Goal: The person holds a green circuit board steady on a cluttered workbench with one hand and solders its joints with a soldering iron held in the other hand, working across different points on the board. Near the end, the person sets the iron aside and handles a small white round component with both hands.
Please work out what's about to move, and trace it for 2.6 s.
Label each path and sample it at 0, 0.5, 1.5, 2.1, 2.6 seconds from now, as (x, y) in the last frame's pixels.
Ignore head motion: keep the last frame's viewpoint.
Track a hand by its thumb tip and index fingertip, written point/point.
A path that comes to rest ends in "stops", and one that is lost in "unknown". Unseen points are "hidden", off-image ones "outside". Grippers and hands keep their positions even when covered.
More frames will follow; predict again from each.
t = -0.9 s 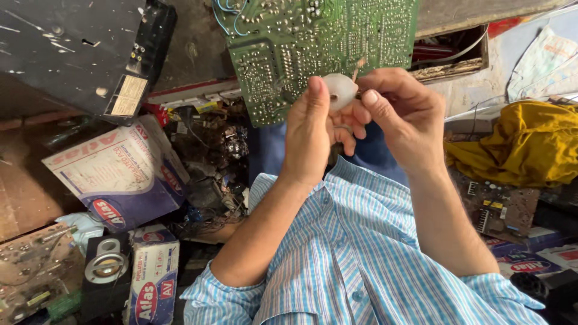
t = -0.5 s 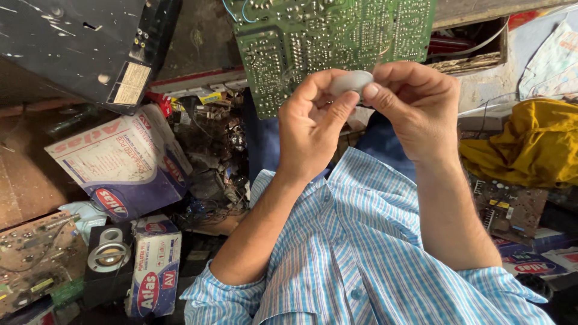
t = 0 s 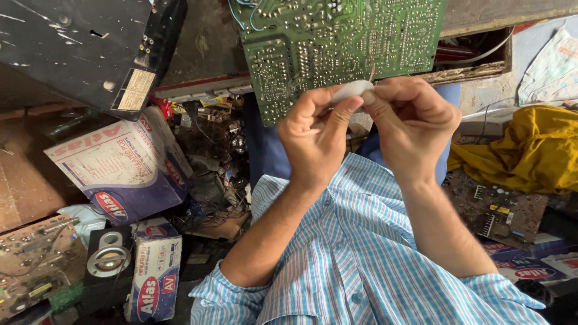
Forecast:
small white round spool of copper desoldering wick: (352, 91) (344, 92) (355, 85) (344, 91) (335, 83)
left hand: (355, 100)/(347, 87) (343, 94)/(343, 86) (352, 117)/(334, 88) (338, 103)/(337, 96) (324, 97)/(317, 84)
right hand: (368, 96)/(377, 95) (364, 106)/(369, 106) (375, 90)/(371, 85) (377, 94)/(379, 82) (352, 108)/(356, 100)

